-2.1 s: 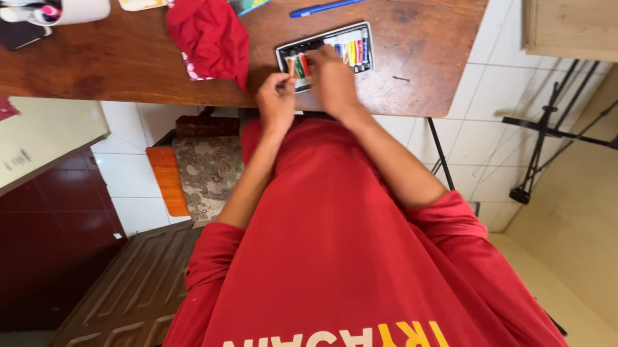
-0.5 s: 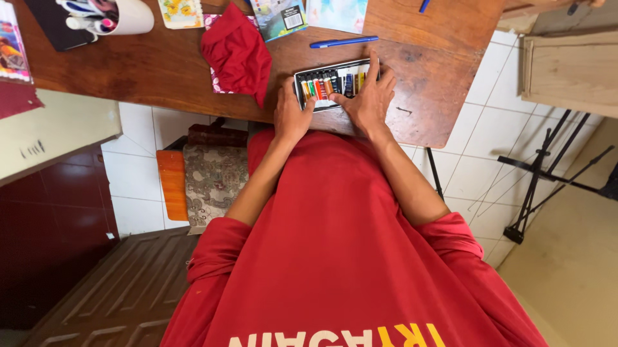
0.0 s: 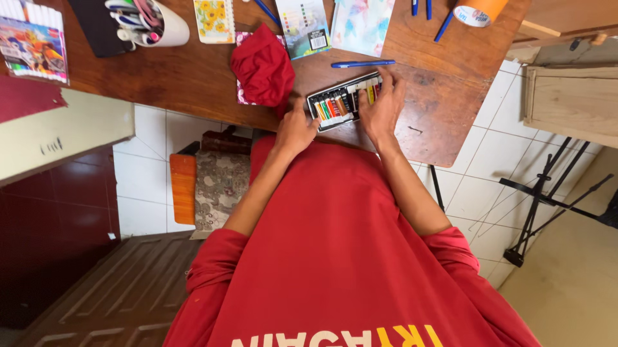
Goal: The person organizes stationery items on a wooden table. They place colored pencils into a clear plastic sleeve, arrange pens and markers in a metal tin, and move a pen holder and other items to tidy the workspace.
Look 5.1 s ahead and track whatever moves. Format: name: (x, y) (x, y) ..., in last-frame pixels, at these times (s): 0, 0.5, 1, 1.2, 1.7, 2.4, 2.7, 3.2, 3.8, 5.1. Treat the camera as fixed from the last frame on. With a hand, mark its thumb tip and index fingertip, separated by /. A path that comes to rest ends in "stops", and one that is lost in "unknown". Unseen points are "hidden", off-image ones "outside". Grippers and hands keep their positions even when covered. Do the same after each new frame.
black tray of paint tubes: (346, 100) (344, 93) (344, 93) (344, 93) (344, 93) (344, 93) (344, 93) (360, 98) (362, 99) (383, 112)
blue watercolour box: (303, 23) outside (272, 52) (272, 72) (266, 77) (299, 99) (334, 100) (305, 126) (303, 139) (322, 131)
left hand: (318, 119)/(304, 101) (283, 109)/(275, 94) (250, 58)/(237, 28) (261, 54)/(252, 25) (259, 54)/(251, 23) (315, 103)/(293, 50) (332, 130)/(328, 88) (312, 146)/(328, 111) (313, 153)/(326, 121) (334, 148)/(355, 120)
right hand: (359, 91)/(377, 65) (261, 27)/outside (312, 95)/(293, 74) (307, 116)/(291, 93) (291, 121)/(279, 94) (296, 141)/(303, 98) (344, 118)/(348, 95) (398, 104)/(406, 89) (415, 106)/(416, 99) (424, 115)/(425, 110)

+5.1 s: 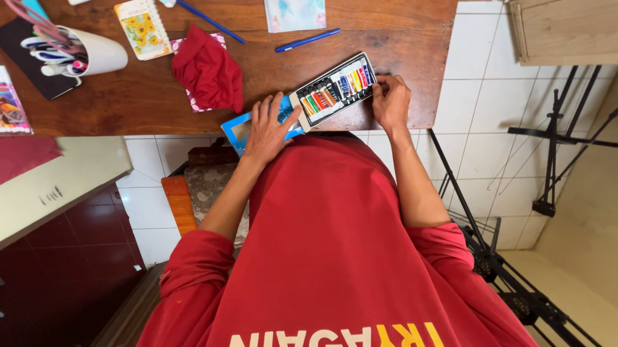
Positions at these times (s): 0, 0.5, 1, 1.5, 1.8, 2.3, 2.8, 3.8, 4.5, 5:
blue watercolour box: (263, 125) (279, 116) (288, 110) (289, 111) (288, 112) (290, 112) (295, 108) (332, 105) (308, 122) (304, 125)
left hand: (291, 139)/(301, 106) (306, 135)/(315, 98) (317, 130)/(323, 89) (317, 129)/(324, 94) (317, 129)/(326, 91) (318, 129)/(323, 87) (323, 113)/(311, 75) (325, 103)/(319, 94) (291, 115)/(297, 108) (297, 127)/(283, 109)
right hand: (376, 84)/(376, 79) (381, 90)/(383, 87) (345, 102)/(347, 95) (334, 96)/(341, 83) (331, 98)/(336, 87) (338, 103)/(329, 94) (338, 103)/(341, 91) (340, 110)/(340, 106) (309, 134)/(311, 130) (308, 140)/(310, 132)

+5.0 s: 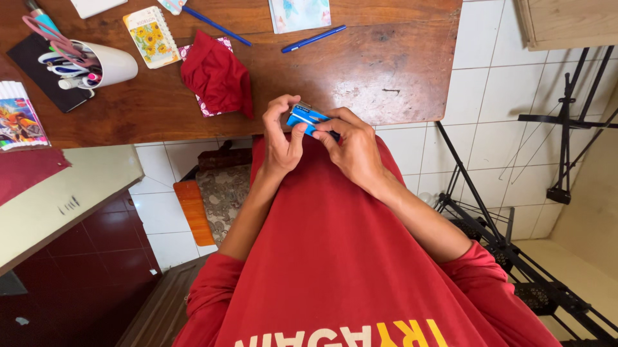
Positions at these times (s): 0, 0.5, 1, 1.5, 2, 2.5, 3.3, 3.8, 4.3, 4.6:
blue watercolour box: (311, 120) (307, 119) (308, 122) (317, 114) (321, 94) (310, 37) outside outside hidden hidden
left hand: (304, 122)/(289, 104) (307, 120)/(292, 104) (303, 122)/(299, 118) (311, 110)/(301, 100) (314, 95)/(306, 83) (286, 12)/(294, 12) outside outside unknown
right hand: (316, 134)/(317, 126) (318, 131)/(322, 128) (317, 128)/(327, 122) (332, 127)/(337, 111) (337, 96)/(344, 69) (323, 58)/(323, 44) outside outside outside outside

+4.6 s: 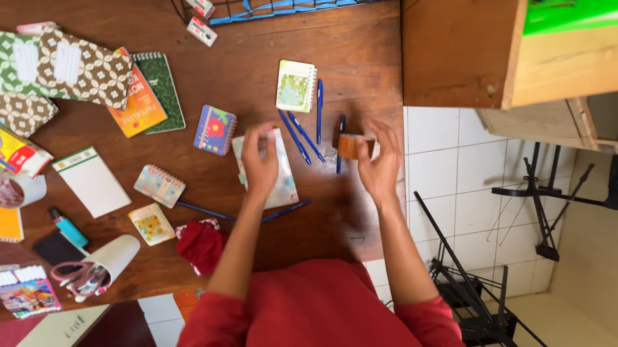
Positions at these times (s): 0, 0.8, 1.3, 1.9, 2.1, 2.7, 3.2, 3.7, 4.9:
orange tape roll: (353, 147) (334, 178) (318, 239) (267, 277) stops
white pen holder with pens and scissors: (110, 260) (110, 260) (110, 260) (110, 260) (105, 263) (124, 285) (217, 287) (322, 235) (339, 214)
turquoise utility knife: (69, 227) (69, 227) (69, 227) (69, 227) (69, 227) (69, 227) (69, 227) (40, 246) (56, 241)
left hand: (272, 137)/(272, 128) (235, 313)/(233, 306) (195, 337)/(191, 330) (112, 317)/(66, 325) (105, 301)/(46, 314) (97, 343)/(76, 328) (109, 339)/(109, 309) (65, 274)/(50, 264) (75, 269)/(58, 266)
right hand: (360, 140)/(367, 121) (334, 210)/(335, 186) (313, 253)/(316, 245) (254, 280)/(256, 270) (221, 304)/(220, 293) outside/(152, 329) (157, 343)/(183, 321) (271, 274)/(311, 273) (301, 237)/(334, 232)

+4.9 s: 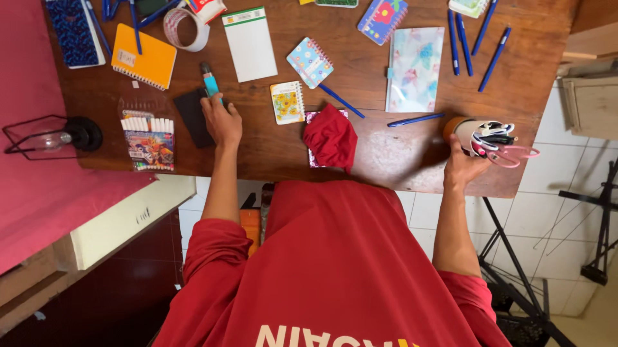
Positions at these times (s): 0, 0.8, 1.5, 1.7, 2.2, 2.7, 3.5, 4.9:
orange tape roll: (454, 129) (454, 129) (504, 141) (522, 154) (485, 157) (467, 157) (446, 152) (425, 138)
white pen holder with pens and scissors: (479, 137) (476, 143) (509, 154) (519, 164) (475, 164) (466, 162) (460, 157) (439, 144)
white tape roll: (186, 29) (193, 28) (414, 150) (443, 154) (451, 151) (443, 155) (437, 149) (417, 134)
turquoise utility knife: (210, 81) (221, 85) (221, 85) (221, 85) (221, 85) (221, 85) (221, 85) (346, 142)
left hand: (232, 105)/(220, 95) (205, 50)/(197, 41) (403, 162)/(404, 156) (433, 166)/(435, 162) (462, 174)/(473, 141) (468, 176)/(482, 145) (335, 128)/(332, 122) (344, 143)/(334, 110)
right hand: (453, 136)/(495, 137) (450, 135)/(492, 137) (499, 150)/(523, 150) (517, 167)/(542, 164) (494, 177)/(517, 162) (484, 178)/(510, 158) (447, 181)/(464, 173) (356, 173)/(369, 154)

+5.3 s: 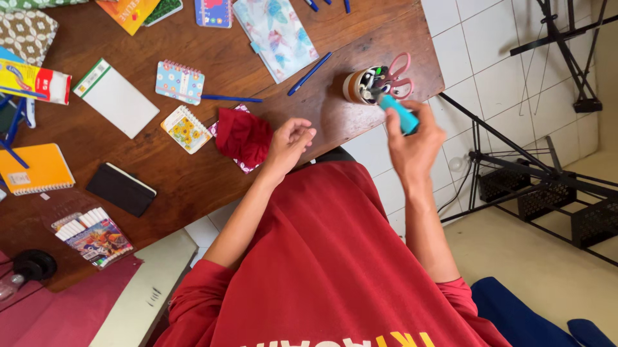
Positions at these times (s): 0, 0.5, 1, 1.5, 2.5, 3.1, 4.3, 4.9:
orange tape roll: (353, 87) (353, 87) (371, 80) (383, 34) outside stops
white pen holder with pens and scissors: (368, 86) (368, 86) (387, 80) (407, 34) outside stops
white tape roll: (347, 88) (347, 88) (363, 81) (374, 36) outside stops
turquoise utility knife: (396, 111) (415, 65) (411, 65) (434, 14) outside stops
left hand: (313, 131)/(311, 127) (359, 122)/(356, 119) (377, 105)/(371, 102) (362, 90)/(356, 89) (339, 53)/(333, 53) (328, 48)/(325, 49) stops
right hand: (388, 110)/(399, 105) (428, 69)/(434, 64) (402, 89)/(419, 65) (406, 25)/(414, 14) outside outside outside outside

